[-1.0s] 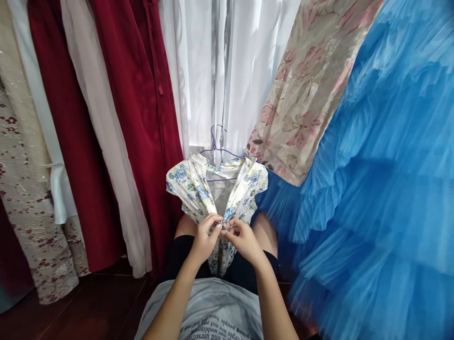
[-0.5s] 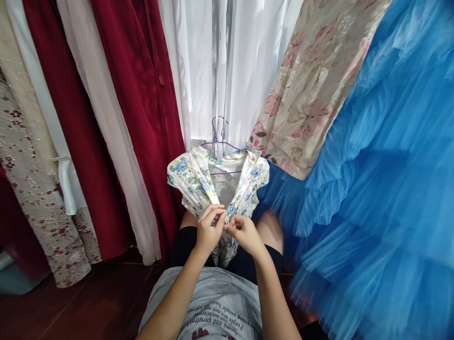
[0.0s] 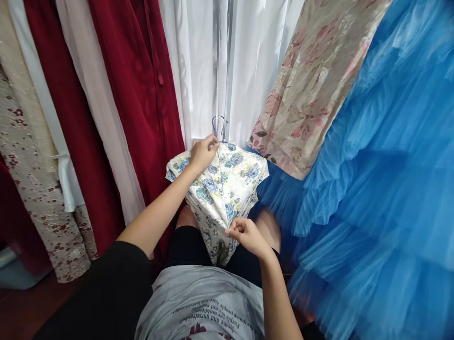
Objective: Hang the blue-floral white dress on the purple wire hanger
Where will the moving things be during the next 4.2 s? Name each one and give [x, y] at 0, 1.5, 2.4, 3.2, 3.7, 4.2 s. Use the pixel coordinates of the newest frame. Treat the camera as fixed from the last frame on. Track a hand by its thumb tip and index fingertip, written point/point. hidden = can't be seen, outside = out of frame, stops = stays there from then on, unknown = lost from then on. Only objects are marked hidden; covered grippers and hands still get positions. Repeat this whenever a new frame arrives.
blue-floral white dress: [219, 194] [211, 193] [224, 207] [241, 226] [243, 233] [243, 229]
left hand: [218, 146]/[218, 146] [182, 142]/[182, 145] [198, 193]/[199, 195] [224, 234]/[224, 236] [238, 234]/[238, 230] [238, 232]/[240, 220]
right hand: [225, 230]/[234, 235] [219, 180]/[221, 187] [238, 205]/[243, 209] [256, 203]/[252, 196] [256, 210]/[254, 206] [255, 202]/[254, 197]

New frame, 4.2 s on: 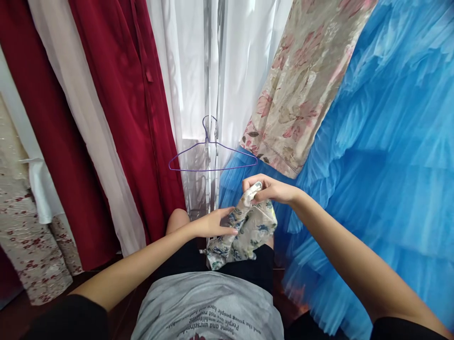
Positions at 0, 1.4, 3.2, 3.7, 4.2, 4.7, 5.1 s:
blue-floral white dress: [243, 230] [214, 196] [214, 176] [216, 200] [213, 198] [217, 192] [219, 194]
purple wire hanger: [212, 154] [206, 149] [241, 135] [218, 149] stops
right hand: [254, 202]/[252, 196] [237, 153]/[235, 156] [257, 164]/[263, 160] [256, 180]/[260, 166] [221, 202]/[221, 213] [231, 212]/[236, 226] [239, 211]/[242, 225]

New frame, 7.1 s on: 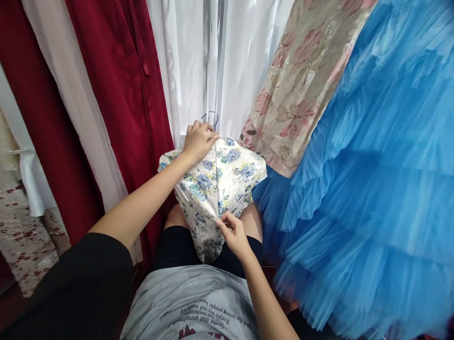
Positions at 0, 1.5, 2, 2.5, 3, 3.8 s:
blue-floral white dress: [214, 189] [208, 186] [215, 196] [222, 202] [250, 212] [192, 187]
left hand: [220, 140]/[220, 142] [182, 136]/[183, 136] [183, 181]/[183, 181] [240, 185]/[244, 189] unknown
right hand: [219, 221]/[223, 227] [215, 168]/[214, 176] [233, 187]/[234, 196] [234, 200]/[227, 205] [270, 188]/[273, 198] [220, 169]/[222, 176]

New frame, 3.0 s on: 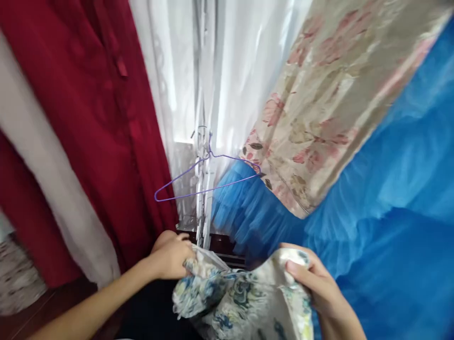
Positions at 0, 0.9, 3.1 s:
blue-floral white dress: [248, 297] [175, 229] [188, 227]
right hand: [280, 261]/[282, 268] [214, 199]/[216, 207] [264, 190]/[258, 181]

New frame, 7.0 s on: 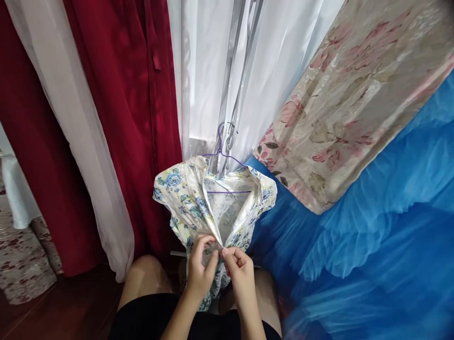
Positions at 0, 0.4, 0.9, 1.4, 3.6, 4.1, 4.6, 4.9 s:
blue-floral white dress: [213, 222] [213, 222] [214, 219] [217, 219] [218, 288] [228, 291] [238, 294] [226, 265]
left hand: [212, 250]/[213, 244] [220, 254]/[218, 265] [216, 260]/[214, 268] [218, 182]/[221, 174] [225, 272]/[232, 281] [218, 245]/[232, 235] [198, 284]/[181, 276] [174, 243]/[167, 244]
right hand: [224, 249]/[226, 264] [224, 244]/[228, 262] [225, 168]/[225, 178] [228, 176]/[228, 186] [228, 262]/[212, 254] unknown

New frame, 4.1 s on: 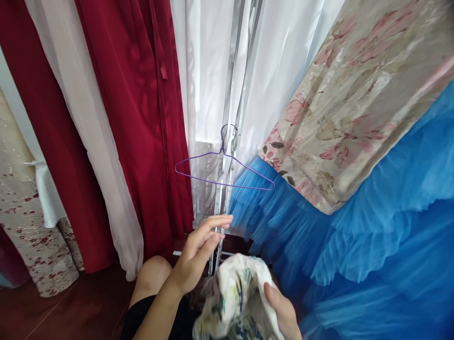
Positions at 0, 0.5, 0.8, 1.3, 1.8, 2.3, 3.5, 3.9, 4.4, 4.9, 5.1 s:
blue-floral white dress: [233, 288] [243, 291] [232, 263] [200, 225] [203, 224] [198, 232] [194, 218] [221, 227] [221, 229] [221, 231] [224, 222]
purple wire hanger: [223, 167] [223, 167] [223, 167] [223, 167] [221, 169] [220, 173] [229, 168] [233, 162] [225, 150] stops
left hand: [222, 242]/[236, 233] [204, 281]/[189, 273] [182, 241]/[176, 242] [165, 181]/[172, 176] [155, 174]/[164, 173] [142, 176]/[154, 175] [176, 154]/[179, 143] [181, 172]/[185, 168] unknown

